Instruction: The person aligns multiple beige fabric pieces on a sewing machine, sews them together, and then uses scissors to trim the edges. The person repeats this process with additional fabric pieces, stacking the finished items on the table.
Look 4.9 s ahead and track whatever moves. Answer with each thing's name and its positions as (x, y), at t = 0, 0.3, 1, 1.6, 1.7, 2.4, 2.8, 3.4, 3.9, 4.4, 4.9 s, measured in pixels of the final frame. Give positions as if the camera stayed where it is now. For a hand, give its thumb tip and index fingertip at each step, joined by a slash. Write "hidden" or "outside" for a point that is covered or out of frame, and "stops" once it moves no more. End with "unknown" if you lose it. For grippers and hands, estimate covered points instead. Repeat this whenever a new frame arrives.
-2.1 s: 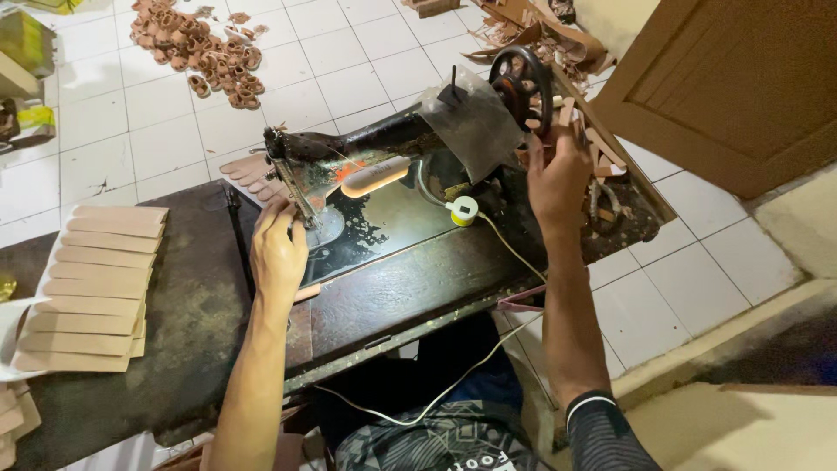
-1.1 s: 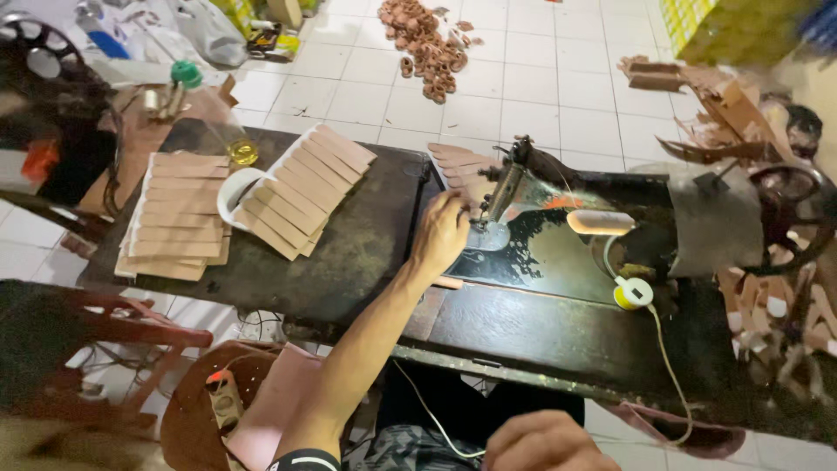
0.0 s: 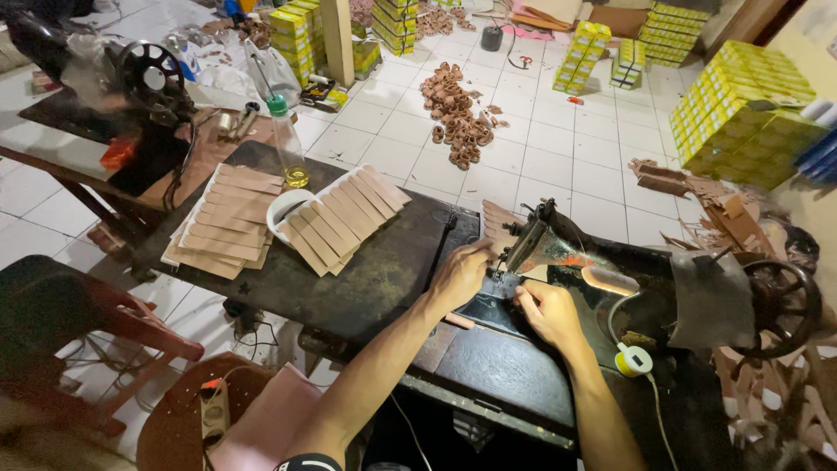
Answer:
panel of beige strips on white tape: (343, 218) (343, 218) (343, 218) (343, 218) (355, 209) (345, 207) (315, 158) (414, 295) (488, 343) (535, 357) (543, 353)
white backing paper strip: hidden hidden hidden hidden hidden hidden hidden (420, 257) (499, 311) (524, 318) (522, 318)
left hand: (487, 258)/(495, 254) (487, 257)/(496, 254) (490, 256)/(497, 251) (360, 204)/(313, 173) (359, 200)/(317, 174) (342, 175)/(325, 158) (293, 136)/(311, 127) (402, 234)/(420, 230) (455, 299)/(460, 287) (453, 305)/(460, 311) (463, 320)/(462, 322)
right hand: (520, 290)/(521, 300) (519, 289)/(521, 300) (518, 290)/(522, 299) (513, 287)/(520, 294) (513, 287)/(520, 294) (511, 284)/(519, 291) (510, 287)/(519, 293) (495, 301)/(495, 278) (532, 327)/(543, 311) (465, 311)/(473, 300) (471, 323)/(476, 317)

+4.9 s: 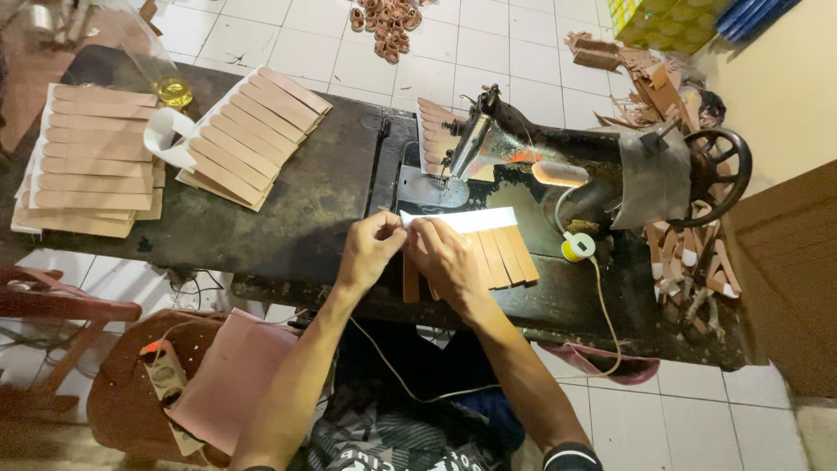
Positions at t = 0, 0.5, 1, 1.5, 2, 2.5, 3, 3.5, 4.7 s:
panel of beige strips on white tape: (484, 254) (485, 254) (479, 257) (476, 264) (476, 264) (463, 272) (414, 273) (367, 244) (390, 244)
white backing paper strip: (463, 221) (464, 218) (466, 222) (462, 228) (459, 229) (463, 240) (442, 237) (376, 208) (484, 245)
left hand: (404, 231)/(403, 233) (410, 226)/(410, 235) (395, 245)/(394, 237) (396, 248)/(398, 244) (396, 244)/(396, 230) (379, 230)/(382, 222) (372, 230)/(373, 226) (342, 179)/(336, 184) (387, 186)/(396, 184)
right hand: (412, 234)/(416, 227) (417, 228)/(426, 223) (407, 236)/(418, 235) (407, 238)/(420, 249) (404, 237)/(416, 247) (393, 224)/(400, 237) (403, 225)/(404, 248) (405, 226)/(419, 253) (479, 251)/(483, 252)

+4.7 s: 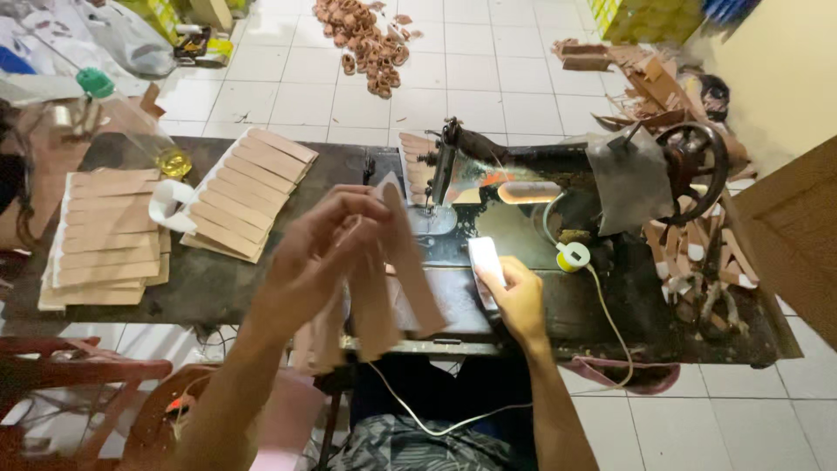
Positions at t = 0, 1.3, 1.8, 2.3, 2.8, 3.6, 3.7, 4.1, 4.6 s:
panel of beige strips on white tape: (370, 281) (421, 269) (422, 269) (421, 269) (426, 267) (359, 247) (358, 246) (364, 242) (365, 244)
white backing paper strip: (485, 264) (540, 271) (504, 225) (505, 217) stops
single beige strip: hidden (404, 362) (404, 362) (404, 362) (463, 352) (434, 308) (421, 302) (375, 301) (363, 310)
left hand: (369, 226)/(380, 221) (407, 299)/(399, 270) (407, 298)/(399, 267) (408, 296)/(400, 266) (407, 291)/(393, 266) (342, 292)/(337, 269) (347, 300)/(341, 275) (347, 317)/(336, 287) (347, 327)/(337, 295)
right hand: (481, 270)/(486, 271) (512, 282)/(549, 266) (507, 252)/(521, 243) (407, 395)/(415, 377) (464, 376)/(454, 360) (449, 318)/(447, 296) (438, 314)/(437, 293) (398, 302)/(393, 291) (381, 306)/(382, 299)

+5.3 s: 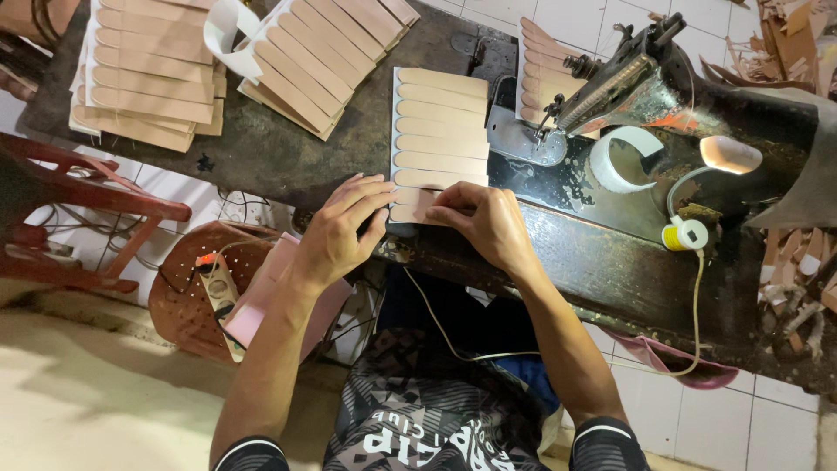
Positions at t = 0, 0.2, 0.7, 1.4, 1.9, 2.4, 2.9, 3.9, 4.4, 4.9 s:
panel of beige strips on white tape: (441, 141) (441, 143) (440, 142) (441, 140) (443, 135) (451, 144) (441, 139) (508, 242) (502, 257) (532, 267)
left hand: (386, 211)/(394, 194) (387, 208)/(392, 195) (386, 205)/(391, 195) (400, 212)/(391, 195) (393, 196)/(393, 188) (339, 164)/(335, 144) (416, 195)/(395, 149) (491, 216)/(486, 182) (485, 207)/(478, 195) (511, 209)/(503, 209)
right hand: (432, 211)/(440, 205) (433, 211)/(441, 206) (433, 210)/(441, 204) (431, 208)/(443, 202) (413, 202)/(447, 182) (360, 124)/(383, 89) (452, 198)/(461, 164) (523, 208)/(528, 200) (505, 210)/(507, 201) (544, 224)/(553, 206)

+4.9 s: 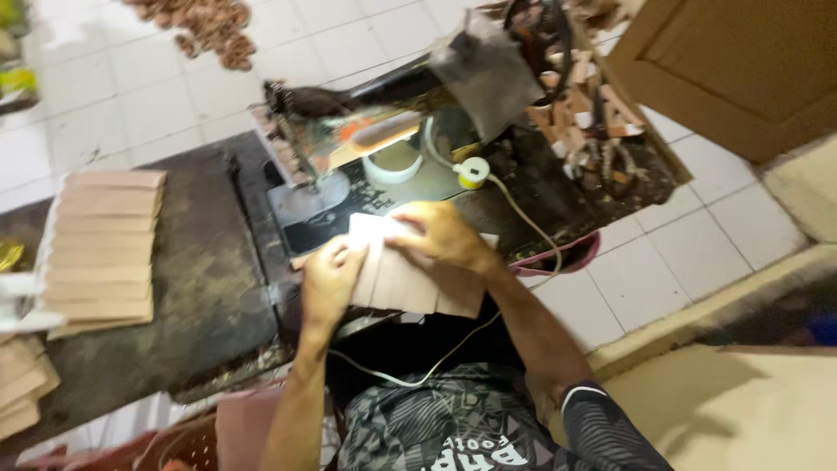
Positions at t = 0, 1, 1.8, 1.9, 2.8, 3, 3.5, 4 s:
panel of beige strips on white tape: (412, 272) (404, 265) (401, 260) (410, 266) (441, 248) (402, 280) (402, 284) (394, 297)
large metal scissors: (608, 147) (608, 147) (664, 134) (640, 187) (377, 229) (414, 220) (389, 232) (388, 237)
left hand: (363, 244)/(361, 247) (347, 253)/(343, 248) (348, 267)/(324, 244) (364, 281)/(350, 266) (383, 293)/(368, 265) (385, 290)/(368, 276) (378, 291)/(365, 267) (376, 295)/(368, 265)
right hand: (387, 238)/(387, 219) (464, 205)/(467, 196) (633, 143)/(655, 138) (612, 193)/(640, 169) (382, 250)/(388, 238) (397, 246)/(401, 231) (393, 248)/(396, 239) (396, 252)/(396, 239)

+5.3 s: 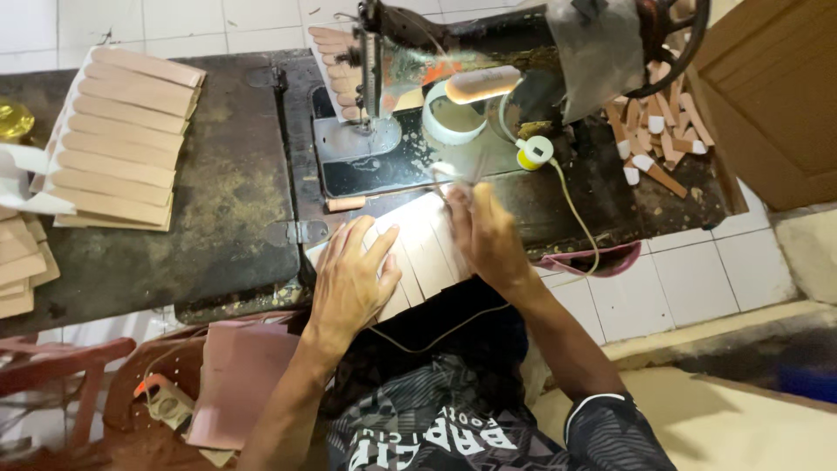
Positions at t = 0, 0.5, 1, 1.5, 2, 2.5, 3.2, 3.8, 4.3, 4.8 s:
panel of beige strips on white tape: (412, 254) (414, 253) (381, 239) (386, 219) (399, 237) (394, 242) (370, 238) (391, 240) (407, 227) (411, 222)
white backing paper strip: (454, 115) (454, 115) (454, 115) (454, 115) (454, 115) (444, 146) (710, 29) hidden hidden hidden
large metal scissors: (460, 186) (480, 195) (743, 139) (666, 144) (659, 154) (659, 154) hidden hidden hidden hidden
left hand: (392, 259)/(394, 226) (390, 262)/(392, 228) (357, 237)/(351, 219) (355, 213)/(349, 192) (357, 185)/(339, 178) (360, 191)/(340, 181) (334, 189)/(318, 182) (352, 187)/(337, 162) (370, 180)/(364, 166) (367, 178)/(361, 160)
right hand: (460, 200)/(471, 195) (472, 212)/(475, 201) (690, 147)/(714, 138) (659, 143)/(670, 143) (433, 175)/(452, 126) (451, 189)/(449, 173) (701, 64)/(699, 56) (695, 124)/(688, 119) (685, 108)/(679, 116) (693, 3)/(695, 9)

